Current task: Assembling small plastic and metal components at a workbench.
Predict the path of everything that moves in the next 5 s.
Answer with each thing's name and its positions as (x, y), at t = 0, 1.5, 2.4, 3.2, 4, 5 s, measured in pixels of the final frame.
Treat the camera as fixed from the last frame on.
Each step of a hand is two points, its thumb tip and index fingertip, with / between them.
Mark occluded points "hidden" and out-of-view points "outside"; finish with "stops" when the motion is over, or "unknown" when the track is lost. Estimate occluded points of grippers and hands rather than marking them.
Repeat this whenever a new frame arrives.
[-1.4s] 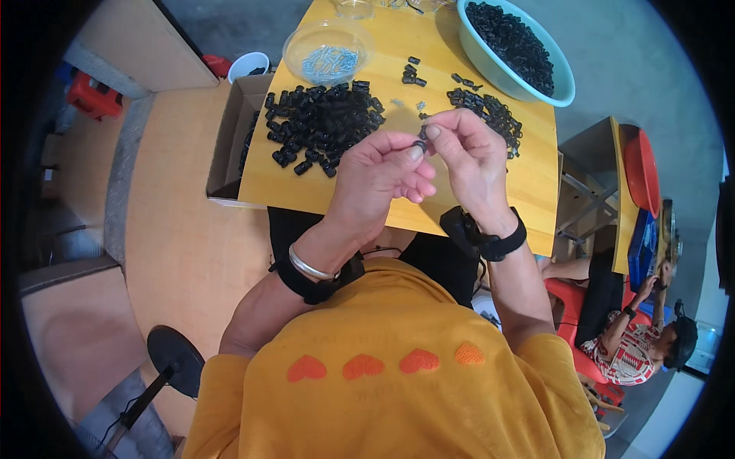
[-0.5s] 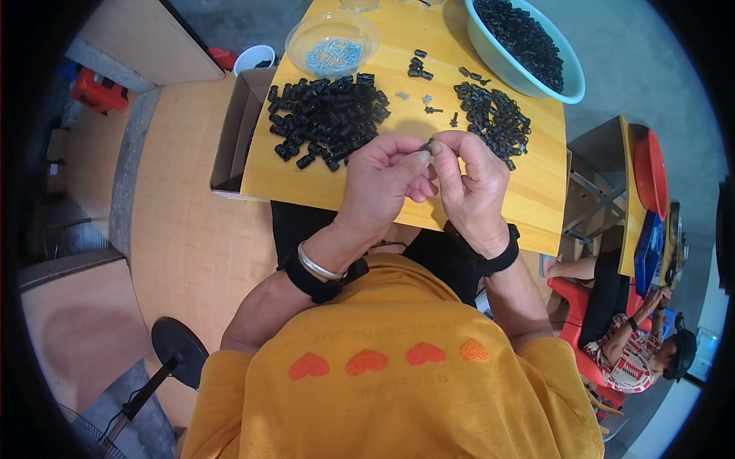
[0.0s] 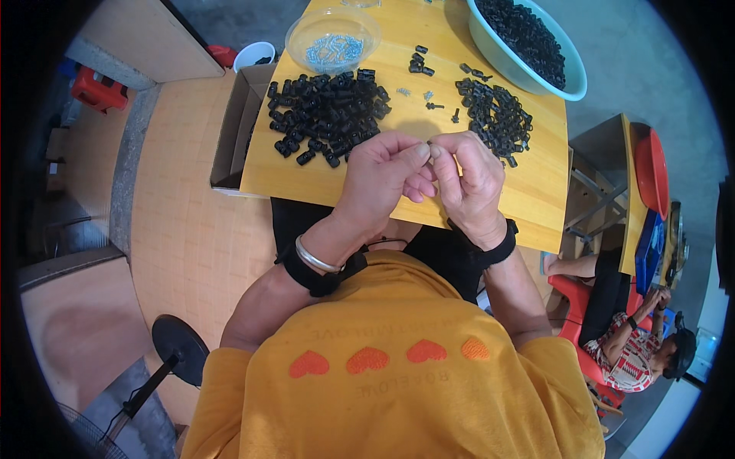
black plastic cylindrical cap: (430, 153) (420, 166) hidden hidden hidden hidden
black plastic cylindrical cap: hidden hidden hidden (413, 153) (384, 152) (393, 156)
left hand: (424, 146)/(428, 151) (416, 153)/(422, 167) (339, 95)/(326, 87) (409, 141)/(414, 148) (379, 147)/(387, 146) (388, 150)/(395, 149)
right hand: (436, 148)/(440, 148) (416, 174)/(426, 158) (472, 96)/(476, 94) (415, 166)/(421, 147) (420, 92)/(415, 88) (485, 94)/(485, 95)

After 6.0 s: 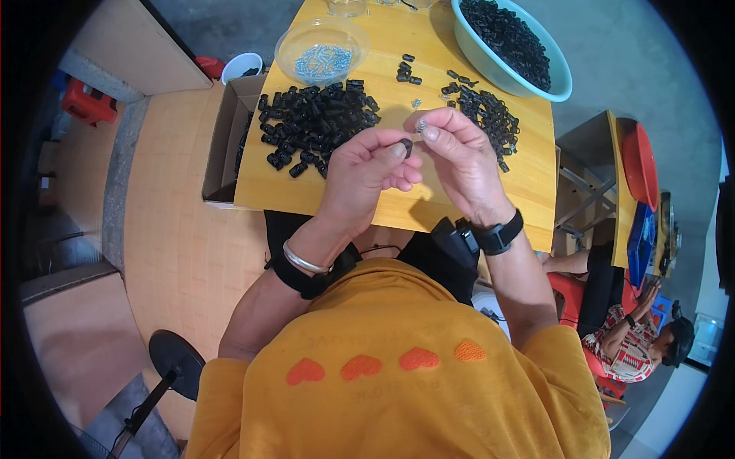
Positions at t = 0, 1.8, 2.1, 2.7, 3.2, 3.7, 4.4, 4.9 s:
black plastic cylindrical cap: (407, 147) (408, 157) (410, 159) (413, 163) (412, 170) (409, 168) (403, 168) (399, 170)
small silver metal clip: (421, 126) (411, 154) (413, 156) hidden hidden hidden hidden hidden
left hand: (400, 146)/(408, 138) (404, 158)/(407, 154) (405, 161)/(409, 157) (409, 162)/(413, 157) (410, 170)/(415, 163) (408, 169)/(413, 169) (401, 167)/(405, 168) (397, 170)/(400, 170)
right hand: (427, 129)/(420, 121) (418, 159)/(418, 155) (418, 156)/(417, 155) (422, 152)/(418, 153) (419, 162)/(416, 155) (434, 168)/(429, 163) (504, 119)/(494, 110) (494, 120)/(478, 101)

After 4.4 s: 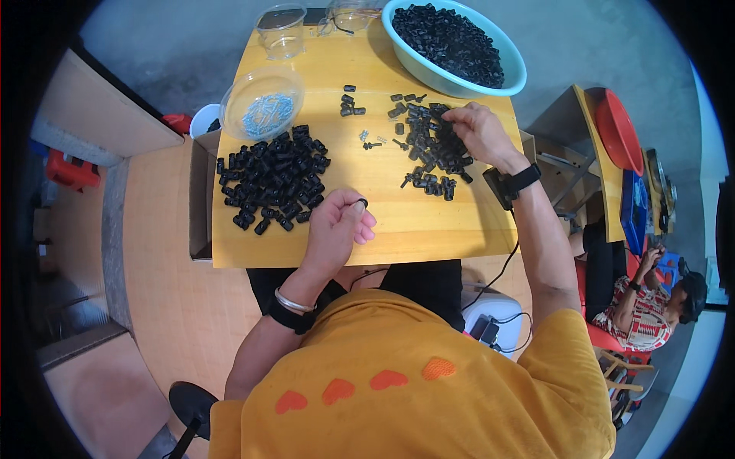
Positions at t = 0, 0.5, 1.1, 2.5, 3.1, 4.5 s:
loose pile of black pinned assemblies: (434, 143) (431, 142) (431, 143) (430, 141) (436, 141) (419, 147)
right hand: (458, 126)/(448, 119) (450, 129)/(430, 113) (453, 133)/(433, 123) (458, 139)/(439, 125) (469, 160)/(451, 150) (349, 101)/(344, 102)

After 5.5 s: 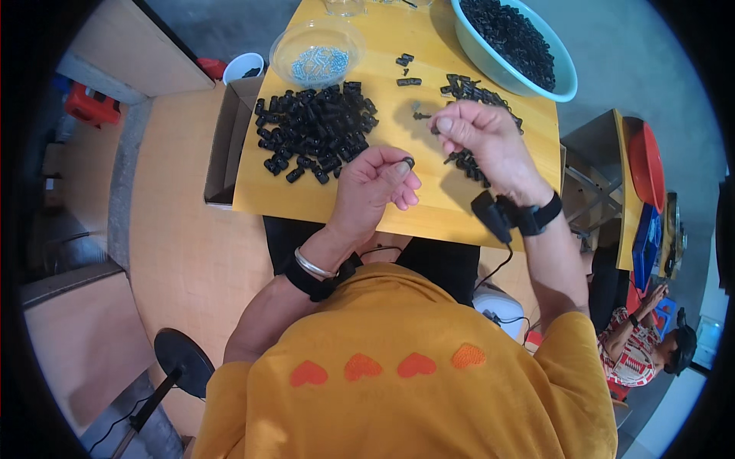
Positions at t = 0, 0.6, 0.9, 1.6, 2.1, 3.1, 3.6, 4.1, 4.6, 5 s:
black plastic cylindrical cap: (409, 163) (409, 170) (413, 172) (413, 167) (414, 174) (416, 179) (415, 181) (470, 147) hidden hidden
small black plastic pin: (435, 130) (414, 165) (417, 167) hidden hidden hidden hidden hidden hidden hidden
left hand: (403, 165)/(407, 161) (406, 173)/(411, 165) (408, 174)/(413, 168) (412, 163)/(416, 170) (405, 169)/(414, 176) (407, 172)/(416, 186) (406, 173)/(413, 187) (324, 111)/(315, 108) (390, 179)/(386, 165) (412, 200)/(412, 190)
right hand: (439, 122)/(431, 125) (420, 158)/(413, 163) (422, 161)/(419, 164) (426, 165)/(420, 166) (425, 171)/(417, 164) (412, 193)/(419, 167) (408, 196)/(411, 173) (475, 158)/(475, 144) (422, 66)/(418, 61) (409, 66)/(405, 65)

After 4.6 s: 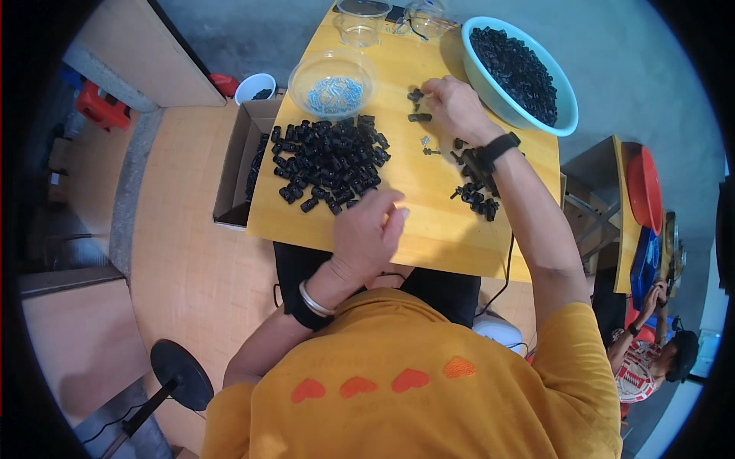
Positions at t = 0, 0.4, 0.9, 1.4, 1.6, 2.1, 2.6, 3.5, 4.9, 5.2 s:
black plastic barrel piece: (413, 98) (413, 98) (413, 98) (413, 98) (413, 98) (413, 98) (413, 98) (413, 98) (413, 98) (429, 103)
loose pile of black pinned assemblies: (477, 181) (477, 181) (477, 181) (477, 181) (477, 181) (477, 181) (486, 162) (483, 175) stops
left hand: (399, 211)/(396, 197) (419, 230)/(419, 222) (415, 228)/(416, 221) (413, 232)/(414, 225) (412, 229)/(413, 225) (408, 228)/(409, 225) (398, 226)/(397, 223) (380, 224)/(381, 222) (402, 226)/(402, 226) (404, 229)/(405, 226)
right hand: (431, 100)/(427, 94) (418, 98)/(414, 97) (441, 93)/(438, 90) (420, 123)/(412, 113) (419, 126)/(410, 116) (509, 150)/(506, 139) (521, 158)/(517, 154) (528, 158)/(521, 147) (440, 110)/(434, 103) (438, 107)/(431, 102)

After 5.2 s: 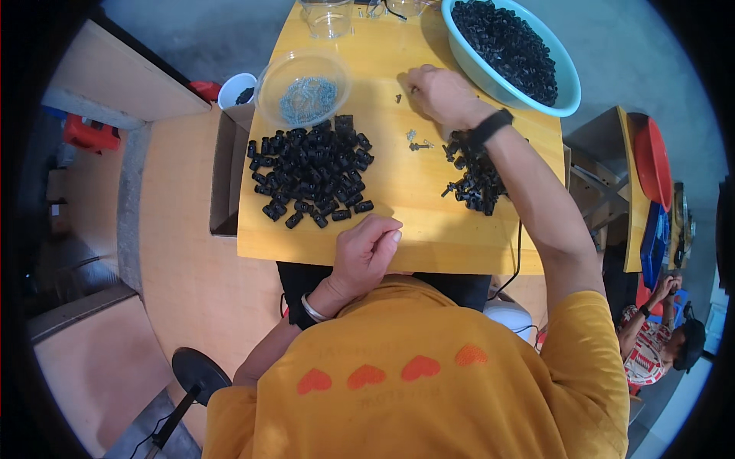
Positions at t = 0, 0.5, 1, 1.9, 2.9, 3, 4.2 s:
loose pile of black pinned assemblies: (475, 172) (484, 157) stops
left hand: (395, 234)/(396, 230) (394, 229)/(395, 225) (388, 233)/(389, 229) (384, 245)/(385, 241) (387, 246)/(385, 241) (387, 247)/(385, 242) (387, 242)/(386, 236)
right hand: (423, 93)/(415, 87) (504, 137)/(500, 120) (664, 59)/(656, 49) (503, 68)/(497, 40) (490, 74)/(493, 49) (491, 81)/(491, 55) (498, 57)/(495, 50)

